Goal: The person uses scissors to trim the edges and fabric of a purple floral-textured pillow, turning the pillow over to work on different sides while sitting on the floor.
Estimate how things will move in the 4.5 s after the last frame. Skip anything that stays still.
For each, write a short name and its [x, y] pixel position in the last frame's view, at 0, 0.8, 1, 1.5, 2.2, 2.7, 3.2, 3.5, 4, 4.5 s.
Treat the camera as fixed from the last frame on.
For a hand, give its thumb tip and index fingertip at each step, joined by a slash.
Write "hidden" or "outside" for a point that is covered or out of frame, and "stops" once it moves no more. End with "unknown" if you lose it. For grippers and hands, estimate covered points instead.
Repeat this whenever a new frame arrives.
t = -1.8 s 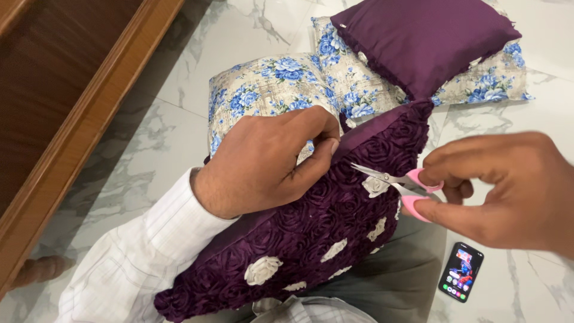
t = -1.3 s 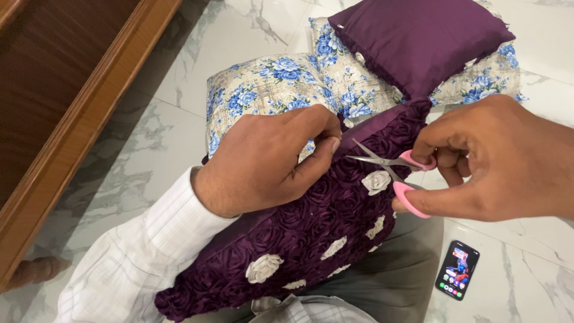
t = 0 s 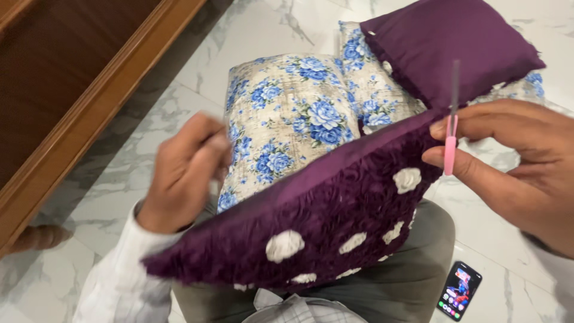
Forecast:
purple rosette pillow with white roses: [323, 215] [300, 187] [299, 191] [303, 143] [312, 134] [308, 150] [296, 152] [296, 150] [297, 146] [306, 147]
pink-handled scissors: [452, 126] [397, 134] [396, 147] [444, 121] [423, 114] [425, 125] [410, 131] [411, 131] [469, 184] [319, 260]
left hand: [215, 141]/[226, 146] [113, 235]/[118, 216] [184, 179]/[172, 171] [240, 138]/[213, 104] [228, 144]/[216, 114] [267, 206]/[216, 180] [295, 204]/[292, 194] [280, 202]/[280, 198] [286, 171]/[281, 172] [290, 190]/[285, 192]
right hand: [434, 159]/[447, 144] [387, 146]/[382, 144] [400, 142]/[389, 147] [448, 126]/[442, 134] [438, 123]/[410, 101] [435, 135]/[408, 112] [429, 140]/[400, 120] [433, 141]/[401, 123] [454, 218]/[407, 199] [343, 258]/[300, 286]

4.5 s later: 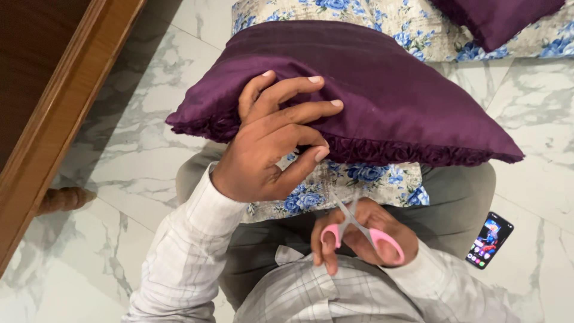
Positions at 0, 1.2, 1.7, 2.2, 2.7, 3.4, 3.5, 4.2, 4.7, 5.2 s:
purple rosette pillow with white roses: [341, 94] [353, 97] [352, 97] [348, 97] [342, 94] [325, 99] [323, 99] [323, 99] [336, 99] [344, 100]
pink-handled scissors: [355, 226] [338, 189] [336, 189] [418, 199] [484, 167] [441, 124] [438, 122] [422, 133] [440, 141] [387, 199]
left hand: [321, 150]/[316, 152] [325, 168]/[315, 165] [322, 171]/[311, 167] [275, 156]/[274, 154] [241, 143]/[250, 153] [177, 244]/[159, 230] [200, 229]/[189, 222] [330, 141]/[318, 133] [314, 142]/[312, 141] [316, 155]/[312, 154]
right hand: [384, 228]/[333, 248] [365, 205]/[336, 217] [357, 208]/[339, 216] [460, 224]/[376, 229] [531, 217]/[423, 192] [488, 167]/[385, 158] [479, 169]/[380, 158] [444, 163]/[371, 164] [493, 164]/[398, 170] [420, 238]/[380, 212]

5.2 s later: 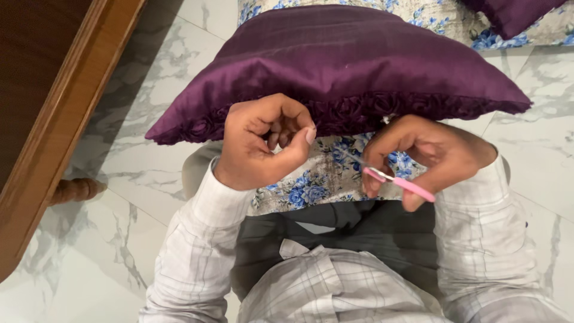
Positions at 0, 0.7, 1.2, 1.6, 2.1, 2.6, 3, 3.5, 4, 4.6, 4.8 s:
purple rosette pillow with white roses: [336, 70] [342, 71] [340, 71] [339, 70] [340, 71] [339, 75] [341, 75] [343, 79] [344, 83] [345, 81] [332, 97]
pink-handled scissors: [384, 176] [367, 167] [360, 164] [359, 168] [358, 167] [353, 172] [351, 173] [371, 198] [341, 179] [413, 222] [458, 161]
left hand: [309, 131]/[305, 129] [315, 146]/[308, 145] [315, 155]/[311, 154] [311, 160]/[309, 157] [310, 163]/[306, 160] [311, 165]/[308, 162] [304, 167]/[302, 164] [303, 169]/[299, 166] [302, 172]/[302, 166] [274, 180]/[271, 175] [227, 217]/[222, 213]
right hand: [417, 215]/[377, 190] [383, 197]/[364, 184] [379, 190]/[371, 186] [382, 189]/[382, 189] [380, 189]/[384, 187] [371, 197]/[376, 189] [369, 197]/[380, 188] [395, 230]/[371, 209] [362, 202]/[348, 194] [465, 237]/[375, 237] [490, 221]/[392, 204]

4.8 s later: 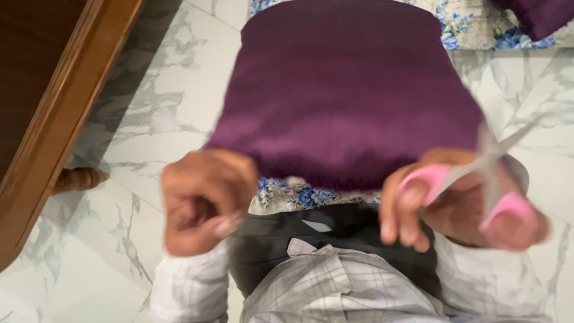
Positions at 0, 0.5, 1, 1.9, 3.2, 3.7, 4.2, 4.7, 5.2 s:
purple rosette pillow with white roses: [345, 94] [328, 138] stops
pink-handled scissors: [480, 170] [473, 122] [475, 113] [531, 119] [508, 132] [474, 157] [401, 206] [382, 218] [372, 212]
left hand: [230, 221]/[225, 216] [151, 196]/[156, 196] [224, 246]/[219, 254] [231, 177]/[227, 183] [347, 194]/[338, 178] [342, 186]/[341, 184] [347, 190]/[338, 181] [344, 186]/[342, 189] [339, 186]/[340, 190]
right hand: [512, 238]/[403, 211] [495, 139]/[452, 159] [506, 133]/[462, 148] [545, 133]/[503, 141] [516, 146]/[481, 156] [466, 173]/[453, 184] [394, 228]/[386, 212] [389, 246]/[370, 227] [380, 232]/[383, 229]

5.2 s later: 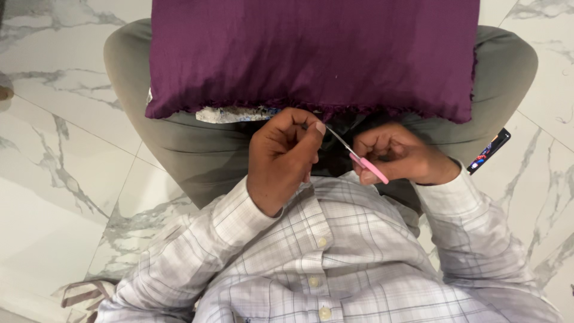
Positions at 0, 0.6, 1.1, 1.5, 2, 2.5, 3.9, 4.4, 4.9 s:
pink-handled scissors: [355, 155] [352, 144] [351, 142] [349, 142] [356, 186] [352, 193] [544, 209] [529, 191] [505, 183]
left hand: [320, 127]/[321, 132] [321, 134]/[321, 137] [319, 138]/[321, 136] [320, 143]/[321, 141] [172, 161]/[193, 171] [171, 215]/[167, 197] [431, 132]/[421, 149] [420, 145]/[421, 151] [403, 139]/[414, 136]
right hand: [363, 180]/[365, 174] [364, 161]/[364, 162] [361, 159]/[365, 157] [360, 163]/[369, 158] [370, 212]/[371, 196] [368, 223]/[375, 197] [537, 238]/[493, 223] [522, 217]/[480, 206] [496, 212]/[479, 202]

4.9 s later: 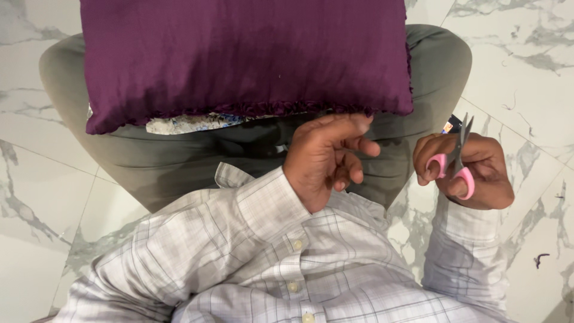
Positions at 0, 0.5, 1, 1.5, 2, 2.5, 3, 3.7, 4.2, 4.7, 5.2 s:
purple rosette pillow with white roses: [247, 57] [247, 57] [247, 57] [247, 57] [247, 57] [247, 57] [247, 57] [247, 57] [247, 57] [247, 57] [258, 30]
pink-handled scissors: [456, 158] [441, 158] [417, 160] [396, 147] [394, 143] [391, 141] [391, 143] [373, 190] [358, 183] [331, 172] [365, 152]
left hand: [355, 126]/[367, 122] [362, 116]/[369, 123] [358, 127]/[360, 131] [357, 128]/[361, 133] [357, 130]/[360, 135] [357, 130]/[360, 135] [352, 133]/[355, 137] [47, 194]/[55, 188] [98, 204]/[52, 212] [47, 154]/[4, 137] [200, 135]/[184, 107]
right hand: [450, 187]/[435, 180] [441, 184]/[424, 177] [422, 186]/[417, 170] [404, 177]/[403, 166] [405, 168]/[407, 162] [398, 162]/[405, 160] [401, 166]/[411, 162] [385, 222]/[367, 193] [370, 216]/[352, 192] [328, 186]/[329, 158] [356, 156]/[386, 136]

